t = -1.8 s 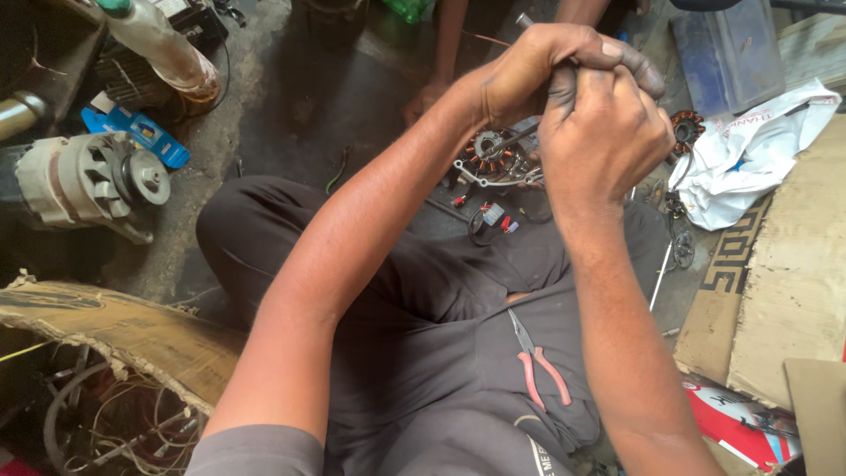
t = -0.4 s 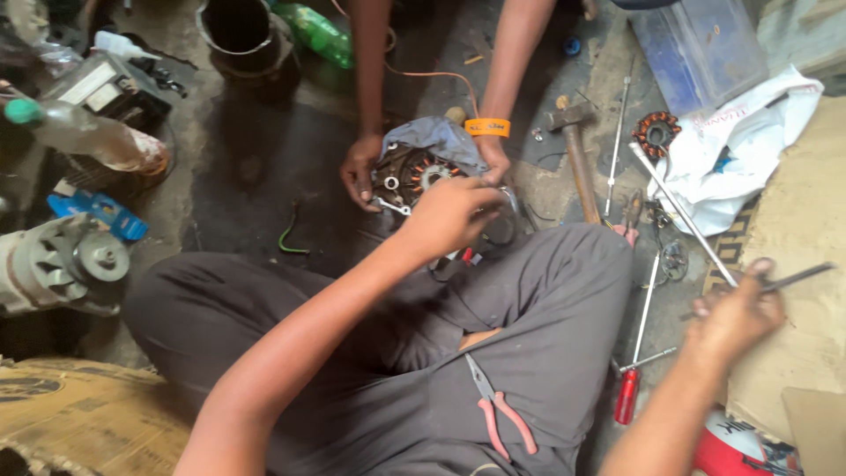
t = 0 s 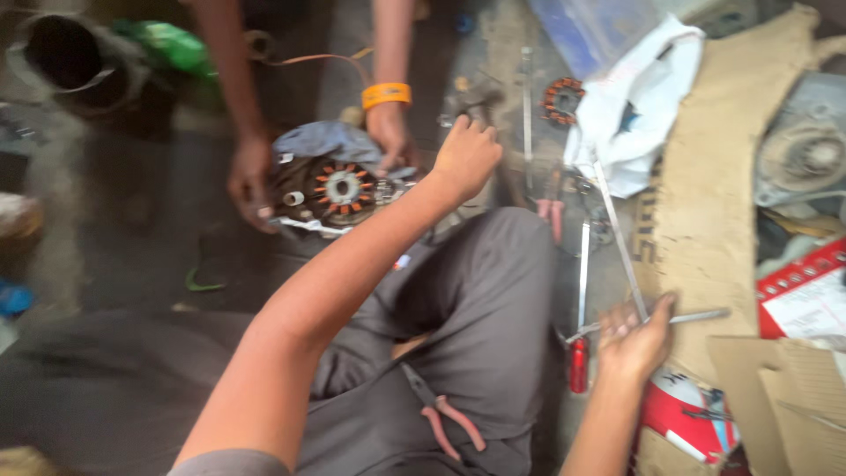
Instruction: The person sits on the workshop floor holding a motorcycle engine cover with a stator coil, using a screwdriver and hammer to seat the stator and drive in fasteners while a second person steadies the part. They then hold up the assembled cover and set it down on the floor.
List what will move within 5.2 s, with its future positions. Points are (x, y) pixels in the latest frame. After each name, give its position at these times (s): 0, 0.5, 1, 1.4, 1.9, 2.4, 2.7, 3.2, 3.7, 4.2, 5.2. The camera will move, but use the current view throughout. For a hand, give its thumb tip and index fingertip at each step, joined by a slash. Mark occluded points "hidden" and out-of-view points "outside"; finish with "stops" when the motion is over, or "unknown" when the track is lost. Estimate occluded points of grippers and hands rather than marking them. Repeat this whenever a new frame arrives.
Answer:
long metal T-handle screwdriver: (625, 257) (573, 345) (539, 387) (545, 407) (545, 407) hidden hidden hidden hidden hidden hidden
small dark metal punch: hidden hidden (518, 167) (445, 192) (468, 156) (403, 199) (399, 205) (405, 201) (400, 199) (403, 201) (383, 208)
left hand: (481, 167)/(484, 160) (510, 201)/(521, 186) (528, 177)/(527, 167) (433, 190)/(444, 185) (452, 176)/(449, 166) (361, 207)/(363, 186) (377, 193)/(383, 179) (377, 195)/(386, 183) (375, 197)/(386, 185) (376, 198)/(386, 185) (393, 214)/(390, 202)
right hand: (677, 297)/(647, 305) (582, 379)/(573, 384) (530, 417)/(526, 368) (529, 367)/(533, 341) (559, 310)/(565, 299) (410, 200)/(411, 186) (398, 203)/(399, 195) (396, 198)/(398, 192) (395, 198)/(396, 194) (393, 198)/(397, 194) (473, 124)/(501, 101)

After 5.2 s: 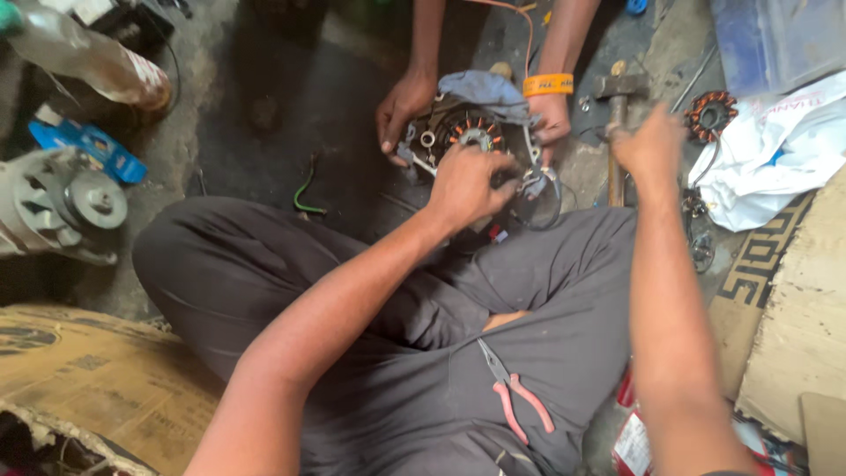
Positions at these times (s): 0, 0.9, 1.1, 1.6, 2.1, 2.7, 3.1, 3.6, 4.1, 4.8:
hammer with wooden handle: (617, 135) (545, 259) (528, 246) (535, 248) (534, 247) (692, 230) (691, 290) stops
right hand: (612, 115)/(651, 98) (550, 235)/(571, 209) (531, 219)/(558, 194) (532, 222)/(557, 196) (533, 217)/(559, 192) (680, 223)/(710, 207) (684, 304)/(691, 298) (624, 408)/(638, 386) unknown

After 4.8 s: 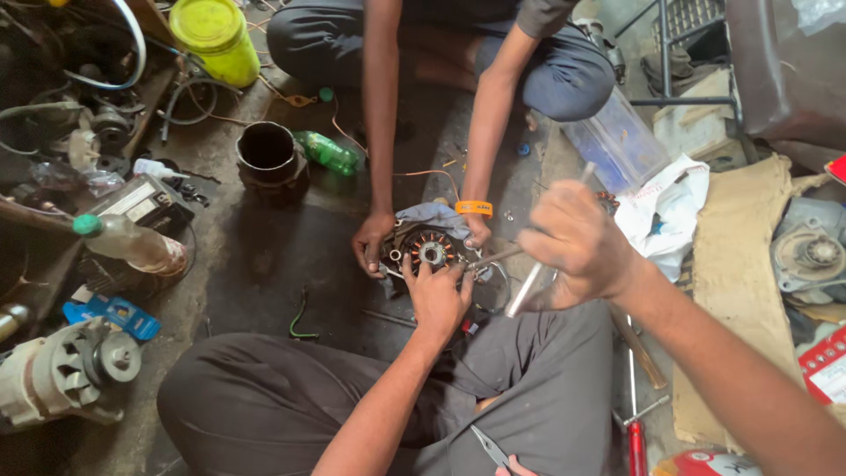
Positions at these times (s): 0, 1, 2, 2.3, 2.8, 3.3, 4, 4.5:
long metal T-handle screwdriver: (518, 251) (530, 250) (501, 246) (500, 239) (505, 233) (507, 231) (504, 220) (495, 215)
left hand: (471, 272)/(462, 265) (456, 283)/(457, 251) (456, 283)/(458, 255) (457, 283)/(458, 256) (461, 284)/(458, 257) (453, 284)/(457, 259) (461, 285)/(458, 264) (463, 266)/(464, 253)
right hand: (510, 298)/(538, 240) (520, 298)/(565, 254) (479, 235)/(545, 244) (477, 227)/(541, 238) (487, 216)/(539, 229) (485, 210)/(538, 234) (484, 202)/(527, 228) (508, 233)/(512, 202)

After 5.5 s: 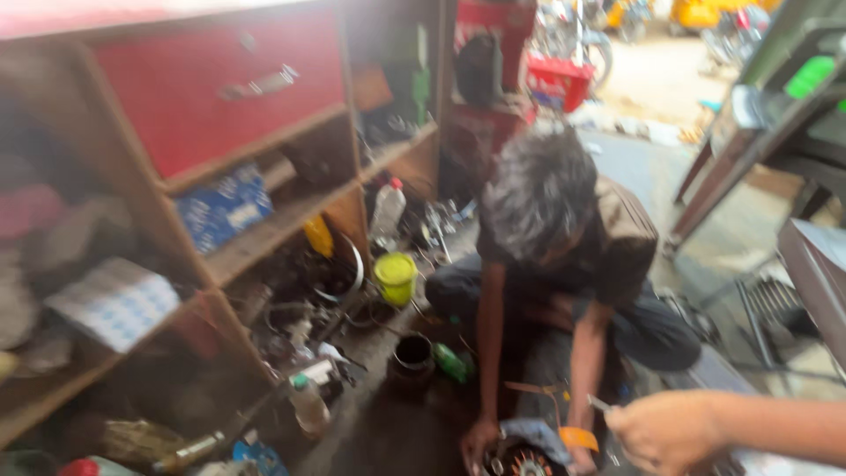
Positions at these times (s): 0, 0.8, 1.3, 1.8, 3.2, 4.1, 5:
long metal T-handle screwdriver: (605, 416) (611, 474) (580, 431) (707, 456) outside hidden hidden
small dark metal punch: hidden hidden hidden (542, 473) outside outside outside
right hand: (655, 456)/(652, 435) outside/(659, 457) (635, 446)/(613, 426) outside outside outside outside

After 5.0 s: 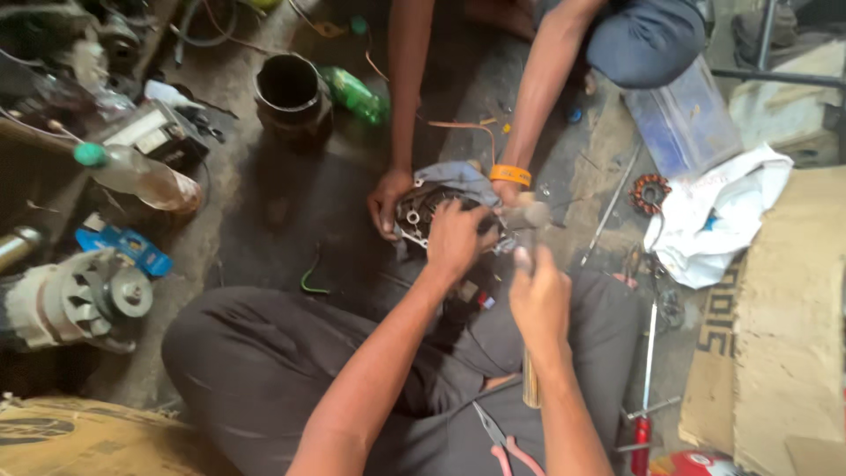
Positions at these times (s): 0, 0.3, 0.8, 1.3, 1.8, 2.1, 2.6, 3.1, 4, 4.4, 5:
long metal T-handle screwdriver: hidden hidden hidden hidden hidden (761, 349) (573, 222) (552, 211) (550, 199) (549, 199) (555, 203)
hammer with wooden handle: (529, 278) (535, 274) (668, 308) (664, 351) (652, 351) stops
right hand: (520, 257)/(527, 254) (520, 252)/(528, 250) (637, 284)/(651, 281) (612, 399)/(634, 372) (671, 416)/(694, 410) (812, 361)/outside (603, 174)/(658, 218) (564, 201)/(602, 176) (560, 154)/(597, 171) (588, 165)/(607, 143) (619, 210)/(577, 188)

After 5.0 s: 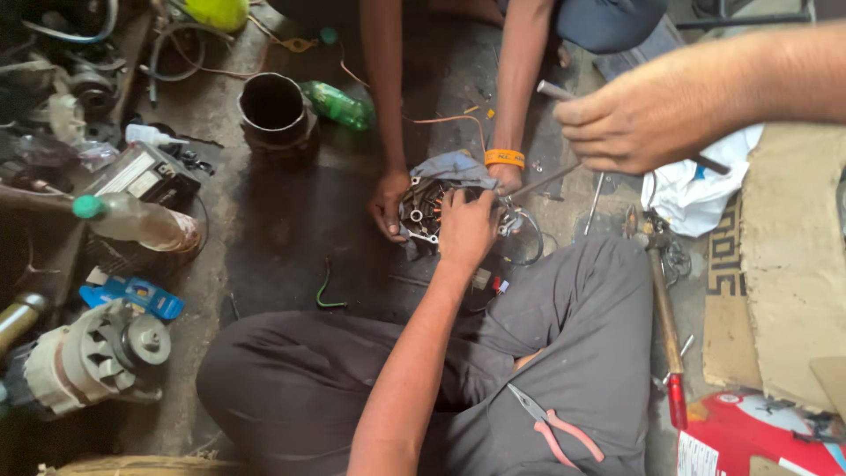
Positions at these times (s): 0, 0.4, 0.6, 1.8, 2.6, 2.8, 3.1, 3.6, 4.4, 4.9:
long metal T-handle screwdriver: (558, 175) (563, 172) (560, 175) (564, 168) (571, 176) (576, 165) (698, 198) (654, 341) (454, 229) (414, 216)
small dark metal punch: hidden hidden hidden hidden hidden hidden (505, 208) (542, 157) hidden hidden
left hand: (501, 209)/(492, 196) (500, 210)/(489, 200) (500, 209)/(487, 202) (500, 209)/(487, 201) (495, 211)/(485, 201) (493, 212)/(488, 200) (518, 206)/(522, 187) (550, 179)/(538, 167) (550, 222)/(544, 200) (486, 204)/(484, 197)
right hand: (620, 170)/(576, 157) (625, 169)/(610, 154) (627, 154)/(627, 138) (616, 161)/(622, 143) (630, 187)/(651, 152) (601, 176)/(647, 142) (799, 193)/(799, 205) (690, 364)/(673, 364) (724, 236)/(722, 234) (650, 323)/(664, 304)

